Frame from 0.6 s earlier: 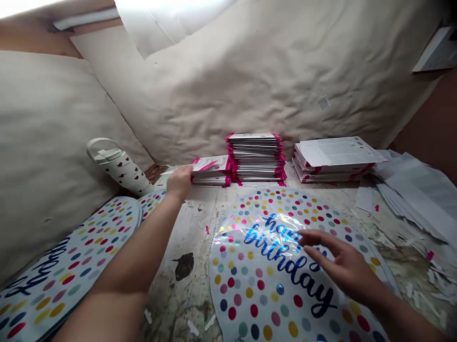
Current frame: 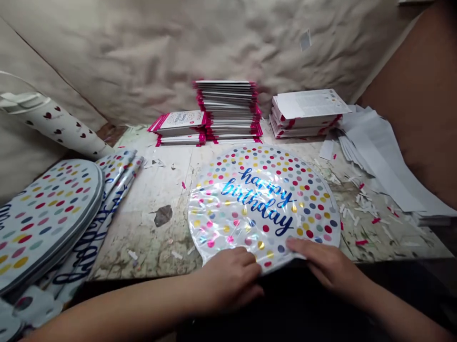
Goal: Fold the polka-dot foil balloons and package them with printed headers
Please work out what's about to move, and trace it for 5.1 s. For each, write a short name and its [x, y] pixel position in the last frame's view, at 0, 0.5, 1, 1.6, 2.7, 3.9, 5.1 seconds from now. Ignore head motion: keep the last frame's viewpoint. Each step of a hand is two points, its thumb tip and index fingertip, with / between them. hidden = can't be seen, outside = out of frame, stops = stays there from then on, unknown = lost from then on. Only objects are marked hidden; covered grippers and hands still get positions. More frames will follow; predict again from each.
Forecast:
polka-dot happy birthday foil balloon: [264, 204] [264, 202] [261, 195] [262, 197] [251, 207] [255, 175] [250, 178]
left hand: [262, 289]/[260, 277] [254, 248]/[247, 245] [202, 234]/[206, 209] [218, 266]/[219, 274] [204, 245]/[225, 233] [198, 190]/[197, 194] [260, 213]/[252, 190]
right hand: [308, 260]/[285, 248] [264, 257]/[264, 251] [274, 240]/[275, 245] [273, 220]/[279, 225] [307, 255]/[287, 213] [315, 184]/[316, 192] [324, 197]/[317, 180]

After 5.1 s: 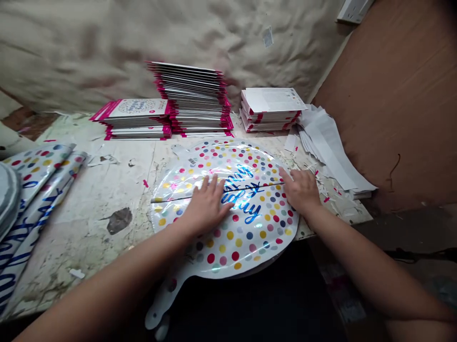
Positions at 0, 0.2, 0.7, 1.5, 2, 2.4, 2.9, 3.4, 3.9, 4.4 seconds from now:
polka-dot happy birthday foil balloon: [223, 173] [218, 173] [186, 171] [186, 165] [228, 204] [229, 216] [229, 212] [228, 205] [221, 200] [214, 197]
left hand: [232, 205]/[223, 183] [246, 211]/[233, 186] [216, 236]/[213, 222] [204, 238]/[203, 211] [175, 202]/[179, 201] [192, 155]/[204, 180] [204, 164]/[205, 167] [222, 176]/[223, 167] [227, 230]/[225, 201] [237, 282]/[241, 271]
right hand: [288, 185]/[282, 170] [281, 174]/[273, 168] [183, 200]/[166, 197] [209, 173]/[202, 174] [257, 216]/[242, 212] [255, 225]/[242, 223] [257, 226]/[244, 224] [245, 225]/[233, 220] [250, 196]/[251, 176] [237, 201]/[222, 197]

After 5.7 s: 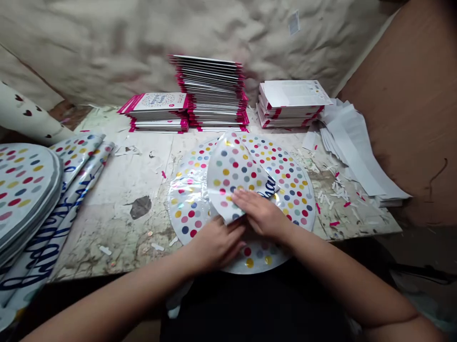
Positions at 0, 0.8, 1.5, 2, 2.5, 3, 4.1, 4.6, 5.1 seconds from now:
polka-dot happy birthday foil balloon: [236, 181] [228, 192] [235, 192] [233, 200] [233, 201] [232, 187] [258, 212] [255, 188] [255, 194]
left hand: [245, 241]/[249, 229] [230, 232]/[232, 231] [216, 150]/[217, 152] [249, 195]/[257, 177] [220, 189]/[224, 172] [241, 222]/[253, 204] [242, 221]/[256, 205] [236, 202]/[235, 210] [247, 207]/[249, 187]
right hand: [247, 211]/[231, 199] [248, 223]/[234, 208] [256, 219]/[242, 211] [262, 223]/[255, 225] [270, 219]/[256, 220] [263, 183]/[264, 190] [278, 213]/[287, 181] [267, 201]/[267, 206] [262, 184]/[266, 172]

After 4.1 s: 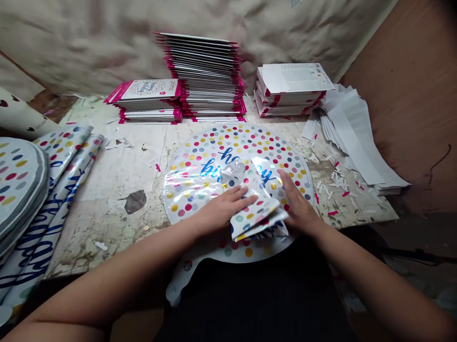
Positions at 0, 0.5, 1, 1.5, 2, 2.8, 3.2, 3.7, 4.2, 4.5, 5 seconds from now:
polka-dot happy birthday foil balloon: [256, 205] [252, 181] [253, 186] [246, 182] [262, 188] [286, 184] [289, 187] [284, 183] [283, 189] [277, 191] [265, 191]
white and pink printed balloon packet: [295, 77] [295, 77] [295, 77] [295, 77] [269, 134] [248, 198] [228, 195] [226, 213] [224, 213] [224, 212] [224, 208]
left hand: [239, 215]/[254, 198] [234, 195]/[232, 203] [244, 200]/[246, 180] [245, 178]/[239, 178] [238, 185]/[247, 187] [251, 202]/[241, 192] [245, 209]/[232, 194] [256, 194]/[257, 193] [261, 206]/[257, 200] [261, 207]/[259, 204] [259, 201]/[258, 197]
right hand: [276, 206]/[286, 173] [265, 193]/[265, 199] [260, 177]/[263, 164] [248, 178]/[245, 159] [266, 154]/[254, 148] [292, 186]/[290, 184] [297, 190]/[294, 187] [290, 184]/[287, 182] [290, 189]/[292, 189] [274, 174]/[276, 182] [268, 188]/[273, 190]

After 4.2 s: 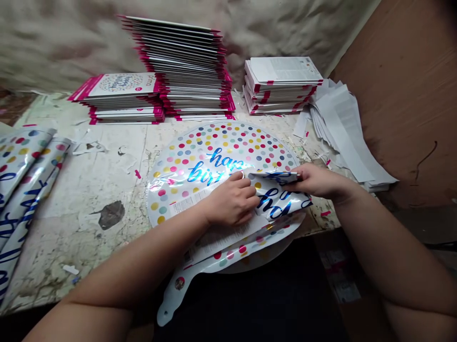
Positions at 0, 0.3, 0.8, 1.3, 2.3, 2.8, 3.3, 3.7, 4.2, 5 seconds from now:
polka-dot happy birthday foil balloon: [275, 194] [269, 195] [256, 196] [278, 128] hidden hidden hidden hidden hidden hidden
white and pink printed balloon packet: [213, 222] [213, 220] [213, 217] [260, 145] [255, 211] [252, 218] [233, 190] [236, 193] [234, 190] [234, 184]
left hand: [252, 213]/[248, 207] [253, 214]/[251, 210] [250, 208]/[249, 203] [223, 176]/[187, 103] [227, 194]/[224, 205] [233, 210]/[232, 231] [218, 213]/[226, 220] [222, 233]/[225, 199] [229, 233]/[226, 230] [217, 214]/[219, 219]
right hand: [282, 194]/[284, 193] [265, 177]/[268, 185] [259, 193]/[264, 195] [275, 173]/[275, 154] [261, 160]/[259, 169] [240, 197]/[235, 201] [282, 202]/[284, 209] [234, 250]/[240, 199] [245, 222]/[246, 227] [242, 224]/[230, 211]

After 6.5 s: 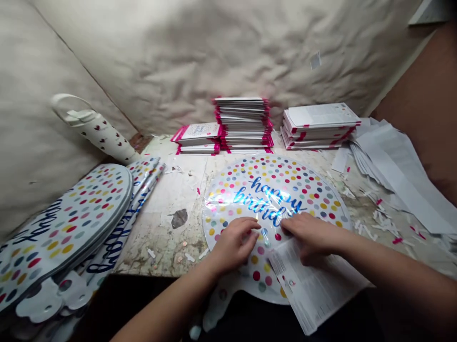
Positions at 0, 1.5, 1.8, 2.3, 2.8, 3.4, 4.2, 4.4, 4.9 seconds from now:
white and pink printed balloon packet: [318, 280] [197, 130] stops
polka-dot happy birthday foil balloon: [275, 214] [277, 217] [275, 211] [269, 218] [269, 187] [267, 187] [246, 185] [233, 186] [233, 184]
left hand: [256, 234]/[261, 229] [262, 263]/[251, 261] [234, 242]/[237, 239] [215, 240]/[233, 225] [222, 183]/[218, 184] [252, 224]/[252, 203] [283, 229]/[274, 204] [268, 245]/[264, 226] [209, 203]/[210, 207]
right hand: [305, 256]/[291, 235] [290, 286]/[277, 258] [274, 243]/[270, 246] [341, 258]/[326, 229] [324, 193]/[329, 200] [284, 192]/[286, 181] [267, 185]/[263, 181] [225, 204]/[216, 202] [227, 207]/[228, 200]

